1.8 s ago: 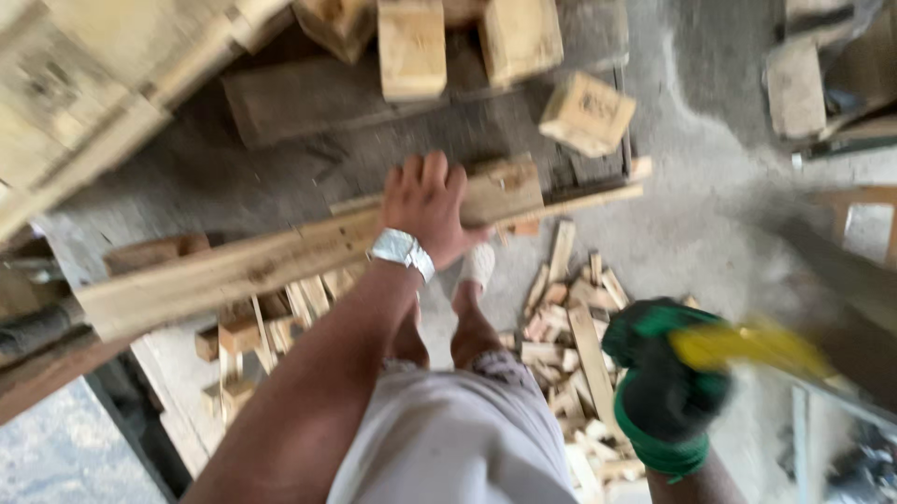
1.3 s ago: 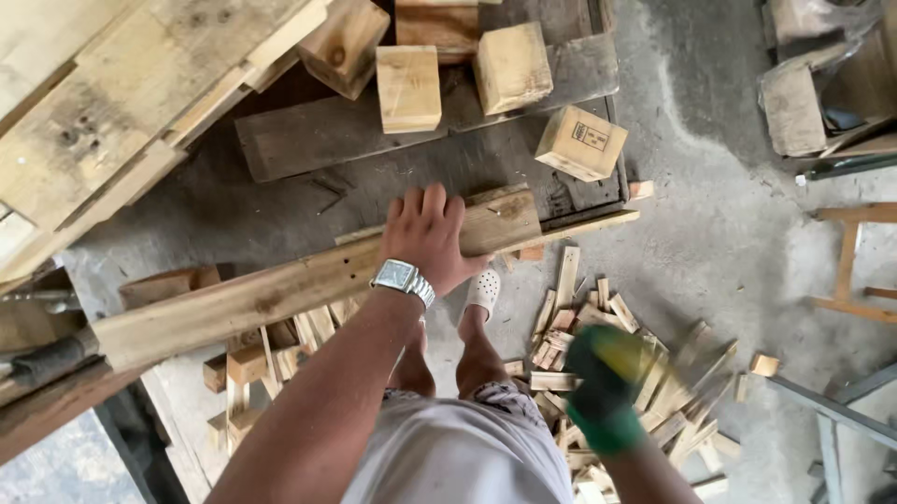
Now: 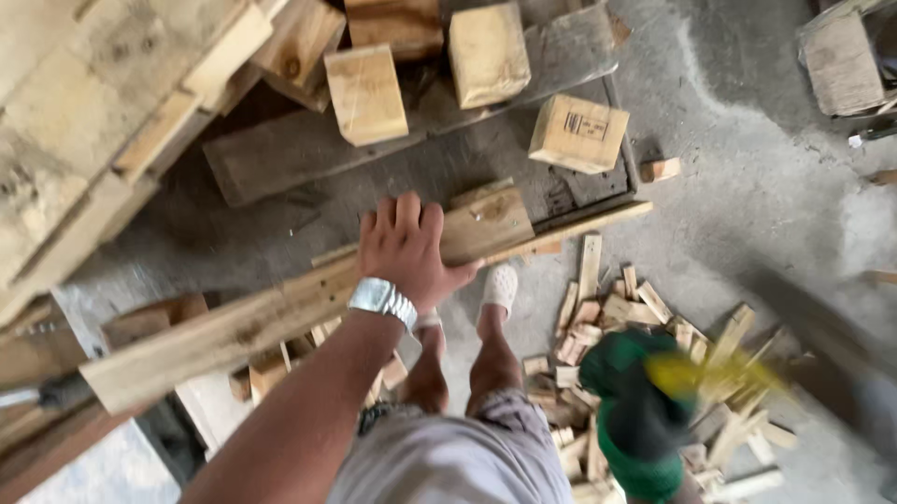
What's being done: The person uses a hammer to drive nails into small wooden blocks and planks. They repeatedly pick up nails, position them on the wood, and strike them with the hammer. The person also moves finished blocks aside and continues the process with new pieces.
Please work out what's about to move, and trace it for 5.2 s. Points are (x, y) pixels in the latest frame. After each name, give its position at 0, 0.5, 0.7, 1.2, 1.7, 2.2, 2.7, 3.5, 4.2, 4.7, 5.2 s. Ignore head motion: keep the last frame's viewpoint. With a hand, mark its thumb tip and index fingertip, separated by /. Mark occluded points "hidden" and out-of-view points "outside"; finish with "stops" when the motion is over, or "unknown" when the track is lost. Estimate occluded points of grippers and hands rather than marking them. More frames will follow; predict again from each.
claw hammer with yellow handle: (729, 378) (522, 282) (691, 422) (553, 272) (531, 287) (710, 380) (573, 282) (619, 327) (584, 208) (310, 306) (351, 285)
long wooden plank: (311, 298) (311, 298) (311, 298) (311, 298) (311, 298) (311, 298) (311, 298) (311, 298) (311, 298) (283, 305) (277, 310)
reddish-brown wooden block: (154, 321) (154, 321) (154, 321) (154, 321) (154, 321) (154, 321) (154, 321) (154, 321) (154, 321) (154, 312) (158, 352)
left hand: (470, 271)/(431, 218) (472, 269)/(430, 216) (472, 273)/(432, 219) (477, 267)/(432, 214) (474, 266)/(431, 214) (477, 268)/(438, 207) (475, 267)/(437, 208) (469, 263)/(428, 204) (207, 424)/(130, 396) (132, 313)/(126, 286) (121, 317)/(160, 298)
right hand: (612, 346)/(610, 375) (534, 319)/(533, 319) (568, 345)/(566, 343) (542, 321)/(540, 326) (562, 327)/(551, 325) (583, 342)/(574, 350) (574, 305)/(574, 303) (657, 371)/(650, 390) (631, 258)/(635, 232) (355, 310)/(352, 280) (380, 299)/(380, 274)

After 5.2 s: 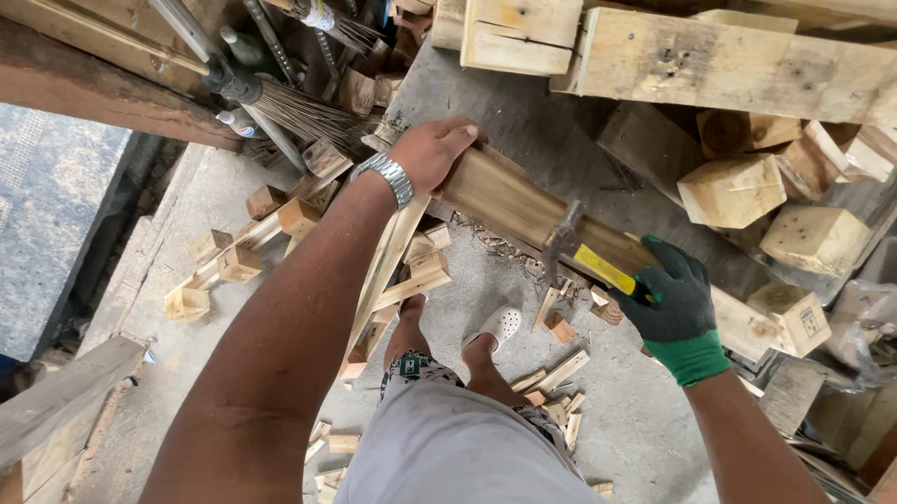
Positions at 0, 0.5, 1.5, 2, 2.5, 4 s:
long wooden plank: (582, 241) (590, 249) (587, 255) (588, 255) (590, 255) (608, 255)
small metal nail: hidden hidden (428, 183) (428, 186) (426, 191) (500, 156)
left hand: (477, 126)/(487, 137) (460, 154)/(469, 126) (446, 187)/(441, 184) (446, 187)/(438, 188) (446, 187)/(437, 191) (503, 160)/(501, 153)
right hand: (616, 296)/(639, 283) (616, 298)/(636, 285) (610, 299)/(630, 286) (612, 298)/(630, 286) (611, 297)/(632, 282) (574, 327)/(581, 313)

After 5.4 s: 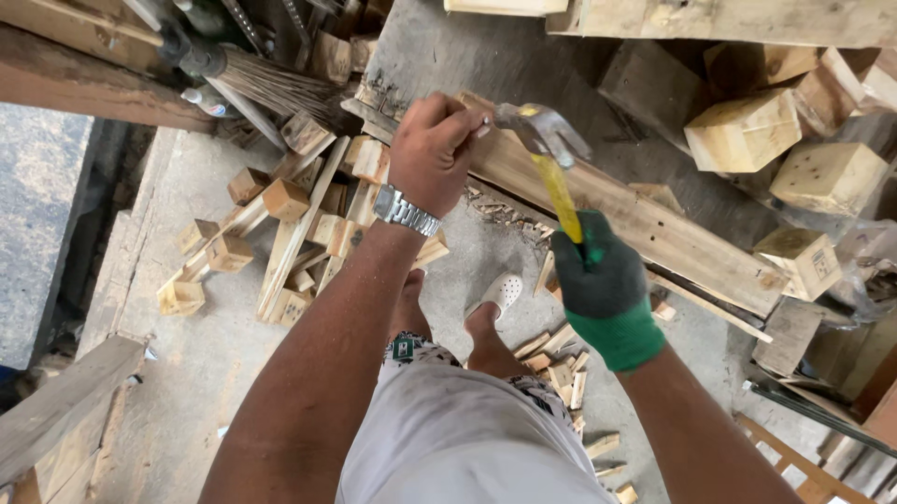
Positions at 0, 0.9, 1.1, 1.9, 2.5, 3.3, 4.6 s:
claw hammer with yellow handle: (556, 190) (574, 164) (574, 170) (582, 174) (580, 173) (579, 174) (590, 172)
left hand: (481, 129)/(483, 119) (471, 151)/(448, 93) (442, 110)/(412, 69) (456, 189)/(465, 91) (460, 186)/(474, 85) (462, 189)/(473, 85) (449, 182)/(475, 84)
right hand: (557, 251)/(565, 239) (559, 220)/(583, 172) (557, 224)/(585, 169) (562, 228)/(592, 176) (562, 224)/(590, 184) (561, 223)/(589, 191) (567, 226)/(596, 182)

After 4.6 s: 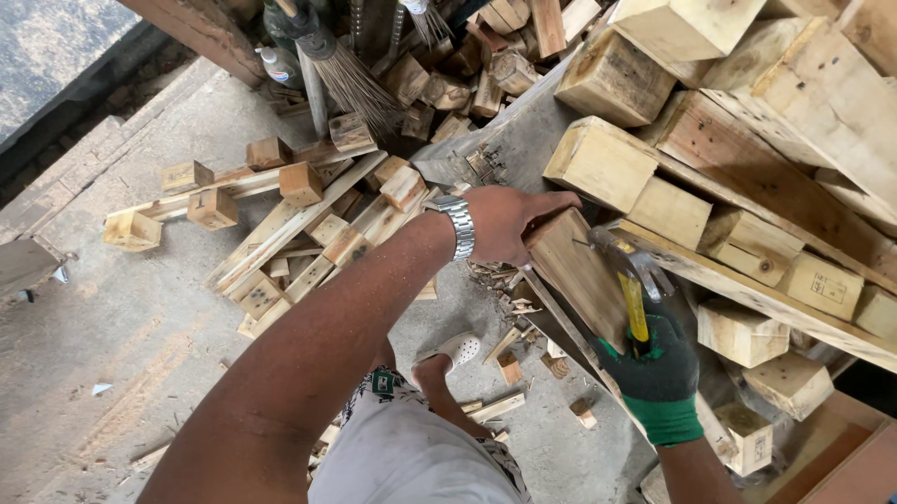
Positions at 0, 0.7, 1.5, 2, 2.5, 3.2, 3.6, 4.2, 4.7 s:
claw hammer with yellow handle: (634, 305) (631, 304) (632, 302) (631, 298) (632, 297) (609, 266) (653, 253) (884, 291) (624, 230)
left hand: (518, 264)/(577, 195) (520, 269)/(580, 196) (525, 268)/(581, 194) (517, 265)/(579, 193) (514, 263)/(554, 192) (598, 288)/(561, 294) (603, 289)/(565, 284) (597, 290)/(557, 291) (598, 286)/(546, 278)
right hand: (596, 341)/(634, 315) (596, 341)/(635, 316) (593, 339)/(633, 316) (593, 337)/(629, 320) (594, 335)/(630, 318) (592, 320)/(616, 291) (645, 323)/(646, 299) (772, 325)/(766, 307) (657, 279)/(670, 290)

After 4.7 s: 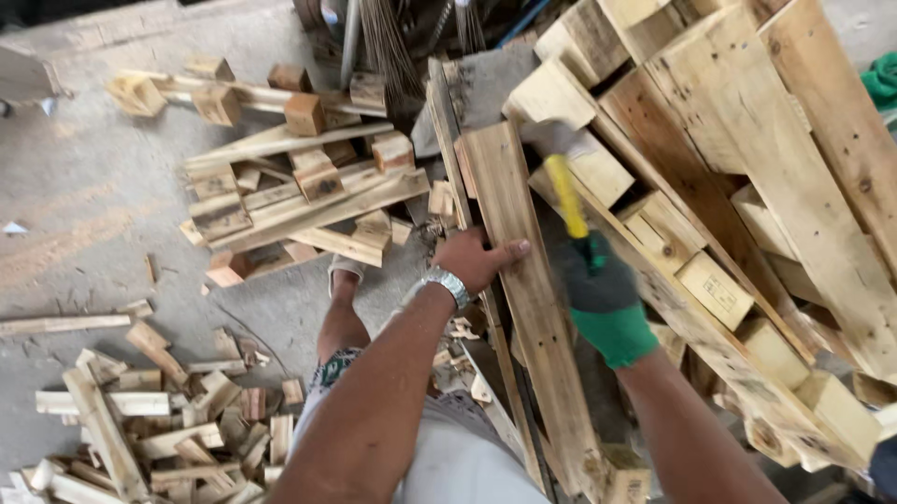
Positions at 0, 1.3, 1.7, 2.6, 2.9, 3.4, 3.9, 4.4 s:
claw hammer with yellow handle: (565, 192) (594, 216) (544, 190) (532, 216) (536, 217) (539, 220) (461, 377) (448, 269)
long wooden plank: (534, 302) (534, 302) (534, 302) (536, 309) (536, 308) (541, 309) (546, 329) (546, 329)
reddish-brown wooden block: (465, 165) (465, 165) (465, 165) (472, 179) (471, 180) (473, 182) (476, 175) hidden
left hand: (528, 245)/(489, 246) (530, 244)/(496, 263) (531, 242)/(500, 254) (490, 209)/(468, 141) (490, 207)/(471, 140) (477, 214)/(470, 131) (541, 356)/(599, 311) (524, 345)/(573, 334)
right hand: (580, 247)/(590, 266) (573, 243)/(575, 252) (557, 250)/(558, 254) (504, 289)/(555, 252) (510, 288)/(557, 256) (533, 276)/(557, 266) (477, 418)/(485, 400) (452, 357)/(455, 346)

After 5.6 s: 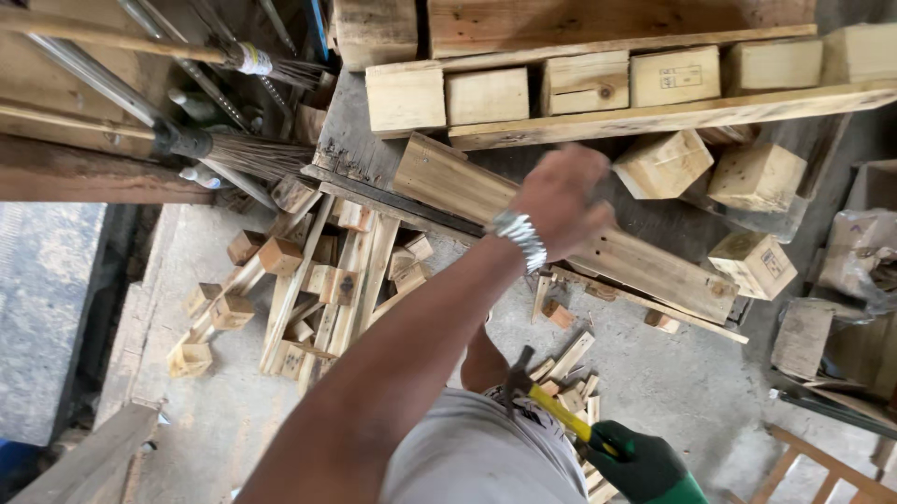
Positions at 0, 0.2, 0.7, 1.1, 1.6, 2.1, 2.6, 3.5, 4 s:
claw hammer with yellow handle: (556, 409) (568, 405) (523, 360) (520, 364) (518, 276) (500, 235) (518, 233) (709, 251) (708, 275)
small metal nail: hidden hidden (397, 237) (406, 188) (438, 172) (447, 181) stops
left hand: (593, 220)/(586, 181) (468, 203)/(475, 210) (397, 248)/(401, 233) (415, 197)/(413, 191) (441, 182)/(441, 176) (449, 187)/(449, 182) (445, 190)/(442, 190) (418, 149)/(404, 146) (424, 157)/(402, 144)
right hand: (586, 453)/(591, 431) (584, 450)/(593, 436) (552, 413)/(560, 389) (541, 418)/(550, 397) (528, 340)/(533, 309) (516, 297)/(524, 280) (522, 298)/(528, 287) (615, 301)/(604, 301) (609, 305)/(586, 304)

